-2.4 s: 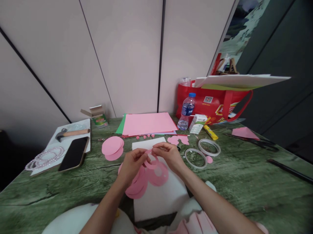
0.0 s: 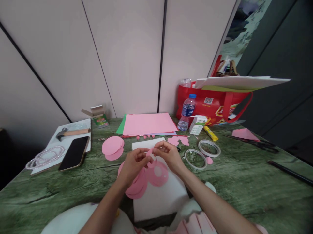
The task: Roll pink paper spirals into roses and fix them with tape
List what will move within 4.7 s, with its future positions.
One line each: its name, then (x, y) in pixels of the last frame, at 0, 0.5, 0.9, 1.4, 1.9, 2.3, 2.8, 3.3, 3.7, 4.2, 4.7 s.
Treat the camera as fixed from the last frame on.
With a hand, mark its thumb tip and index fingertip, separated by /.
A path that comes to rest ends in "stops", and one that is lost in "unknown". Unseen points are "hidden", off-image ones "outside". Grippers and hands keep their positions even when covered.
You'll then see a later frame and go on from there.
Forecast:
right hand: (154, 151)/(156, 148) (154, 150)/(155, 149) (155, 149)/(153, 147) (154, 152)/(155, 149) (153, 152)/(153, 149) (153, 154)/(154, 150) (154, 152)/(152, 148) (152, 156)/(153, 153) (152, 154)/(150, 151) (151, 160)/(152, 151) (149, 163)/(151, 154)

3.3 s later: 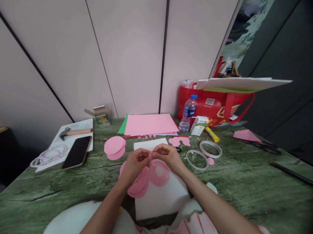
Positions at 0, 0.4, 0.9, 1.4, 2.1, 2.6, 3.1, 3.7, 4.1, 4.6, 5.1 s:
left hand: (155, 157)/(154, 155) (153, 156)/(151, 154) (154, 156)/(155, 158) (150, 153)/(149, 153) (152, 156)/(151, 155) (151, 155)/(151, 156) (153, 156)/(153, 153) (151, 152)/(151, 149) (152, 152)/(152, 149) (153, 153)/(154, 151) (154, 155)/(155, 150)
right hand: (154, 155)/(155, 153) (154, 154)/(152, 150) (152, 160)/(154, 151) (150, 162)/(152, 153) (153, 154)/(154, 151) (151, 157)/(151, 154) (154, 155)/(154, 153) stops

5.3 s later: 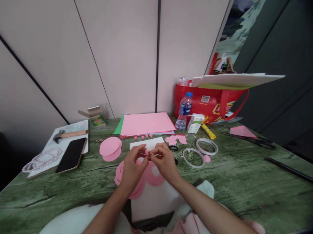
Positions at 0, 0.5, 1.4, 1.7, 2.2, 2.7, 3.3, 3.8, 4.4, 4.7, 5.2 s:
pink paper spiral rose: (147, 153) (147, 153) (146, 154) (147, 153) (148, 153) (148, 153) (144, 150) (140, 147) (138, 145) (139, 145) (126, 143)
thin white tape roll: (193, 157) (193, 157) (193, 157) (193, 157) (193, 157) (193, 157) (193, 157) (192, 160) (139, 153) (137, 157) (138, 163)
small black-handled scissors: (174, 153) (174, 153) (174, 153) (174, 153) (174, 153) (174, 153) (174, 153) (174, 153) (174, 153) (174, 153) (167, 155)
left hand: (149, 156)/(148, 146) (148, 153)/(147, 146) (147, 154)/(143, 143) (150, 154)/(146, 144) (148, 154)/(149, 148) (149, 155)/(150, 149) (146, 151)/(145, 146) (142, 148)/(141, 144) (138, 149)/(139, 141) (139, 149)/(139, 141) (129, 144)/(126, 139)
right hand: (150, 153)/(150, 156) (149, 153)/(149, 156) (148, 156)/(148, 158) (150, 153)/(150, 155) (149, 153)/(149, 155) (149, 153)/(150, 155) (169, 149)/(168, 146) (189, 156)/(185, 154) (149, 156)/(151, 142) (145, 161)/(145, 153) (171, 155)/(165, 149)

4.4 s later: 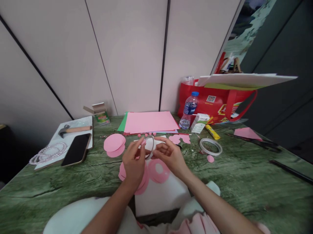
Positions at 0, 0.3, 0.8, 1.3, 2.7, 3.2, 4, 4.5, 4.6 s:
pink paper spiral rose: (144, 141) (144, 141) (132, 139) (128, 137) (133, 138) (137, 138) (139, 139) (142, 140) (142, 140)
thin white tape roll: (148, 148) (146, 152) (146, 157) (141, 155) (142, 154) (142, 153) (144, 152) stops
small black-handled scissors: (179, 148) (179, 148) (171, 152) (171, 147) (161, 155) (160, 157) (163, 155) (165, 153) (165, 153)
left hand: (144, 145)/(145, 138) (145, 145)/(145, 138) (134, 140)/(131, 135) (131, 139)/(127, 134) (134, 141)/(134, 134) (138, 143)/(138, 136) (139, 144)/(141, 137) (142, 145)/(146, 138) (143, 145)/(146, 138)
right hand: (155, 152)/(156, 139) (151, 157)/(151, 149) (174, 153)/(169, 147) (180, 150)/(172, 141) (157, 164)/(156, 157) (153, 172)/(155, 161) (157, 166)/(161, 159) (159, 161)/(164, 156) (159, 162)/(163, 156)

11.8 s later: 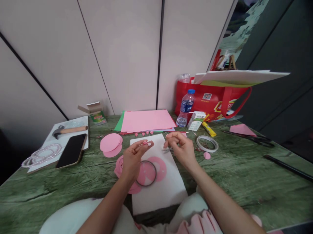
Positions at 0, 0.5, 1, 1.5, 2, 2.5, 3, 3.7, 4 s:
pink paper spiral rose: (146, 143) (151, 146) (152, 148) (154, 152) (153, 152) (153, 152) (148, 147) (151, 149) (151, 149)
left hand: (148, 145)/(148, 142) (152, 148)/(152, 144) (152, 149)/(153, 146) (152, 153)/(156, 153) (152, 153)/(157, 153) (151, 154)/(156, 152) (149, 149)/(150, 146) (152, 151)/(153, 149) (153, 152)/(155, 151)
right hand: (167, 139)/(168, 139) (156, 148)/(158, 146) (156, 147)/(154, 148) (158, 150)/(155, 154) (158, 151)/(155, 154) (157, 151)/(154, 154) (161, 146)/(162, 147) (158, 151)/(154, 151) (158, 151)/(154, 152)

